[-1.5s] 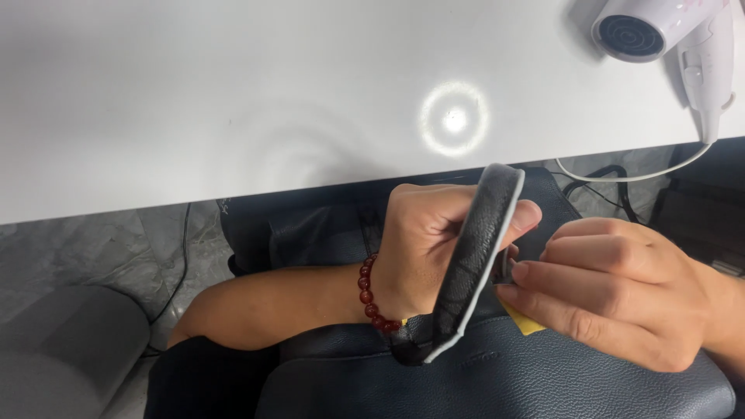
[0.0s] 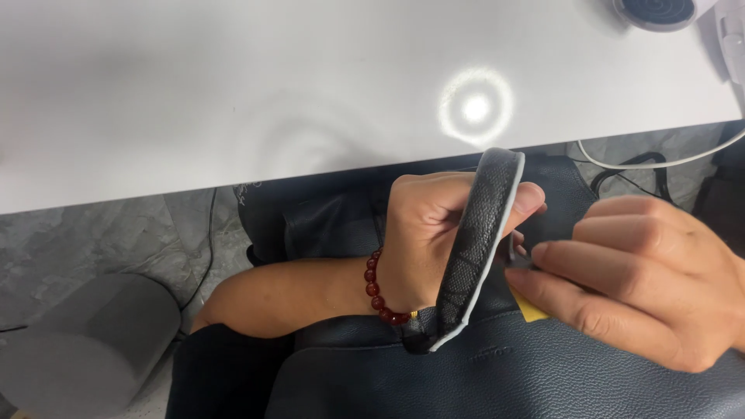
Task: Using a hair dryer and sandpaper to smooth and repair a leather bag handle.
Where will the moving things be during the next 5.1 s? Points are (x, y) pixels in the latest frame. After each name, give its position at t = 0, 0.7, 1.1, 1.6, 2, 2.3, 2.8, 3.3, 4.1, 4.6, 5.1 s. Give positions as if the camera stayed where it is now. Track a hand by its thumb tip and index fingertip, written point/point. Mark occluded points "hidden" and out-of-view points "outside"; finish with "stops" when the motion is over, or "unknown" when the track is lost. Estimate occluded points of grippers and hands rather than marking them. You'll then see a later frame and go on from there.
dark leather bag with handle: (483, 326) (469, 322) (470, 324) (468, 326) (477, 327) (484, 326) (490, 328) (489, 330) (503, 327) (506, 323) (510, 323)
yellow-backed sandpaper piece: (530, 293) (540, 289) (544, 284) (528, 295) (525, 271) (523, 292) (526, 285) (513, 303) (537, 289) (541, 290) (545, 290)
left hand: (526, 207)/(525, 221) (517, 204)/(523, 214) (516, 197)/(520, 210) (517, 197)/(525, 203) (521, 198)/(526, 214) (512, 188)/(516, 213) (529, 202)/(527, 218) (526, 208)/(524, 218) (515, 239)/(544, 231) (516, 239)/(539, 240) (523, 238)/(532, 243)
right hand: (531, 303)/(515, 271) (558, 285)/(541, 250) (532, 282)/(523, 253) (523, 296)/(507, 268) (523, 288)/(503, 246) (534, 304)/(510, 263) (527, 293)/(510, 265) (519, 296)/(509, 272) (532, 287)/(527, 269) (531, 293)/(527, 274) (536, 294)/(535, 275)

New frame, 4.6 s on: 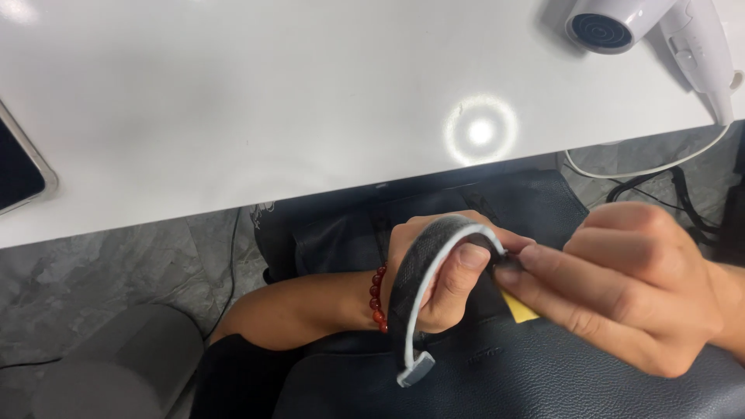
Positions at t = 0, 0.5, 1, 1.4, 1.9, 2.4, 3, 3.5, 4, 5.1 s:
dark leather bag with handle: (483, 333) (488, 332) (486, 333) (488, 335) (485, 338) (476, 338) (476, 352) (519, 356) (533, 358) (494, 370)
yellow-backed sandpaper piece: (517, 298) (521, 299) (511, 313) (514, 322) (527, 306) (507, 326) (538, 327) (662, 58) (662, 49) (543, 359)
left hand: (482, 250)/(515, 249) (491, 249)/(510, 253) (491, 245)/(511, 251) (493, 255)/(513, 259) (492, 255)/(519, 256) (483, 245)/(512, 249) (486, 235)/(512, 240) (473, 231)/(518, 258) (491, 267)/(531, 268) (496, 261)/(515, 257)
right hand: (511, 301)/(499, 284) (516, 303)/(506, 284) (512, 305)/(502, 284) (517, 301)/(506, 281) (528, 296)/(519, 269) (518, 327)/(499, 297) (581, 330)/(546, 293) (665, 92)/(664, 79) (662, 98)/(666, 74) (550, 342)/(535, 330)

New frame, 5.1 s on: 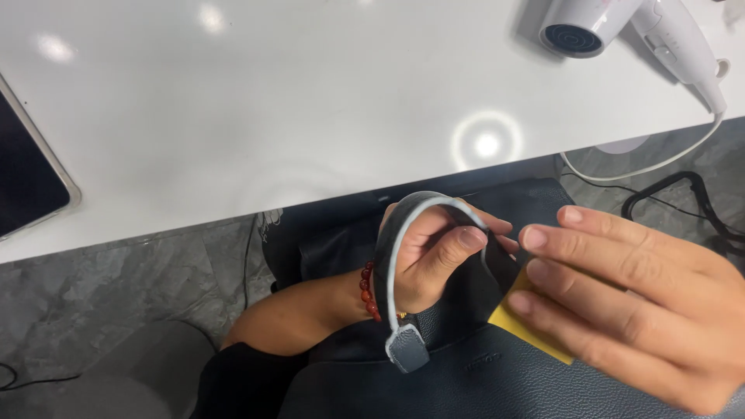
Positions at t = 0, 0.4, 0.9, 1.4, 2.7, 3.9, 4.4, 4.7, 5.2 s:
dark leather bag with handle: (483, 338) (465, 331) (463, 317) (462, 324) (448, 326) (456, 317) (465, 314) (476, 309) (485, 315)
yellow-backed sandpaper piece: (526, 320) (510, 264) (575, 241) (554, 296) (508, 273) (519, 276) (520, 288) (522, 285) (526, 291)
left hand: (479, 232)/(500, 233) (481, 228)/(490, 227) (469, 224)/(483, 222) (473, 223)/(481, 218) (469, 222)/(464, 219) (471, 221)/(469, 220) (473, 235)/(475, 228) (471, 230)/(474, 226) (471, 226)/(473, 234)
right hand: (535, 308)/(514, 290) (526, 259)/(482, 278) (598, 259)/(556, 269) (513, 308)/(544, 267) (507, 279)/(508, 254) (502, 278)/(511, 261) (504, 285)/(515, 271) (501, 281)/(519, 271) (510, 281)/(525, 275)

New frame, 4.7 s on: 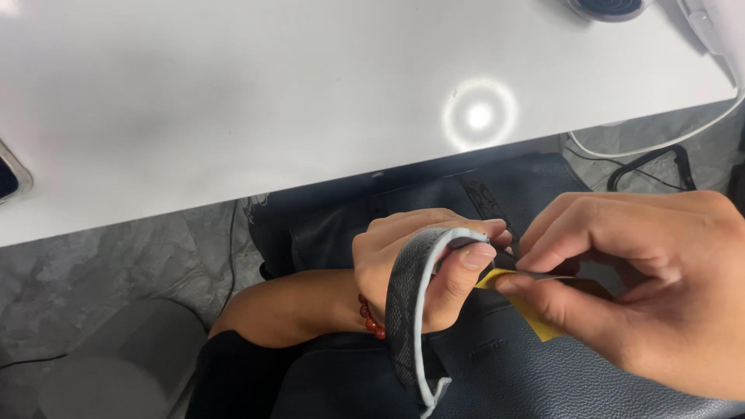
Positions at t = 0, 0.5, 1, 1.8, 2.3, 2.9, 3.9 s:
dark leather bag with handle: (487, 326) (496, 331) (491, 332) (498, 359) (487, 361) (479, 358) (487, 360)
yellow-backed sandpaper piece: (536, 299) (538, 304) (596, 275) (560, 313) (552, 281) (552, 294) (536, 293)
left hand: (484, 239)/(486, 233) (483, 235)/(483, 241) (455, 219)/(491, 209) (491, 245)/(506, 237) (482, 236)/(490, 247) (471, 240)/(491, 233) (495, 255)/(502, 239)
right hand: (512, 294)/(532, 284) (520, 291)/(537, 286) (592, 261)/(611, 237) (532, 312)/(549, 292) (520, 290)/(542, 269) (508, 295)/(535, 283) (530, 274)/(532, 269)

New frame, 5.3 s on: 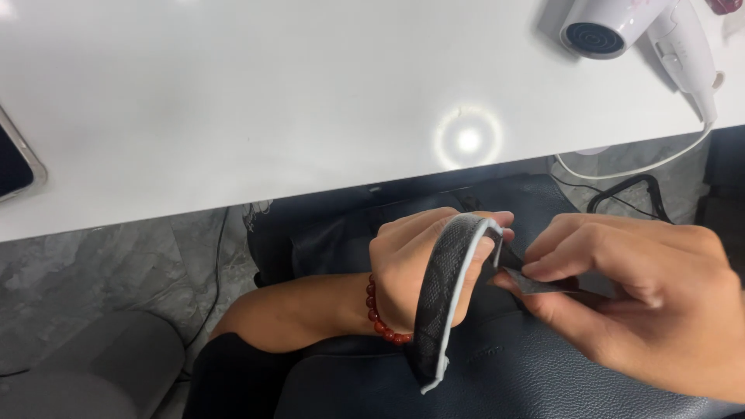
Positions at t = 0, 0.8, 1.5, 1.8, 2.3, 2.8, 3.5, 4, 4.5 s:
dark leather bag with handle: (480, 335) (476, 334) (483, 328) (487, 329) (509, 322) (537, 323) (547, 302) (533, 310) (525, 315)
yellow-backed sandpaper piece: (547, 289) (546, 296) (535, 277) (534, 277) (671, 65) (629, 48) (635, 77) (604, 87) (595, 97)
left hand: (498, 238)/(493, 225) (503, 239)/(497, 218) (483, 214)/(487, 205) (489, 216)/(491, 210) (465, 196)/(508, 220) (507, 290)/(527, 227) (487, 252)/(525, 188) (475, 259)/(505, 186) (459, 267)/(494, 203)
right hand: (526, 290)/(547, 269) (517, 301)/(541, 273) (514, 293)/(521, 250) (515, 295)/(527, 250) (693, 74)/(670, 76) (663, 54)/(673, 38) (684, 78)/(655, 68) (641, 86)/(654, 65) (634, 99)/(644, 88)

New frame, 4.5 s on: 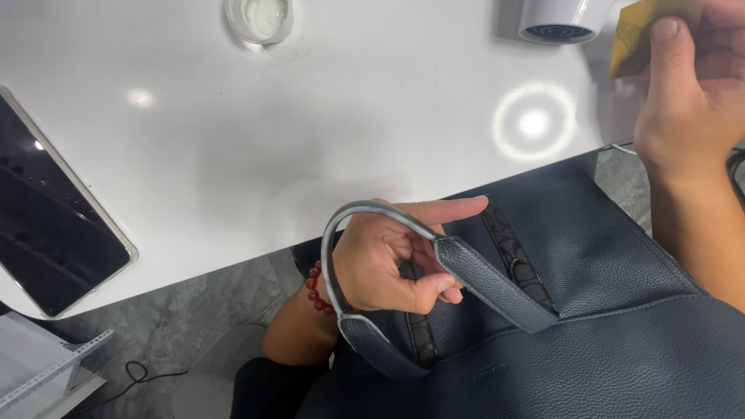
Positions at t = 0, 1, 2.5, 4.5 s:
dark leather bag with handle: (512, 326) (530, 338) (518, 307) (463, 308)
yellow-backed sandpaper piece: (640, 37) hidden outside outside
left hand: (440, 280)/(471, 211) (445, 276)/(469, 235) (373, 247)/(405, 203) (287, 64)/(216, 12)

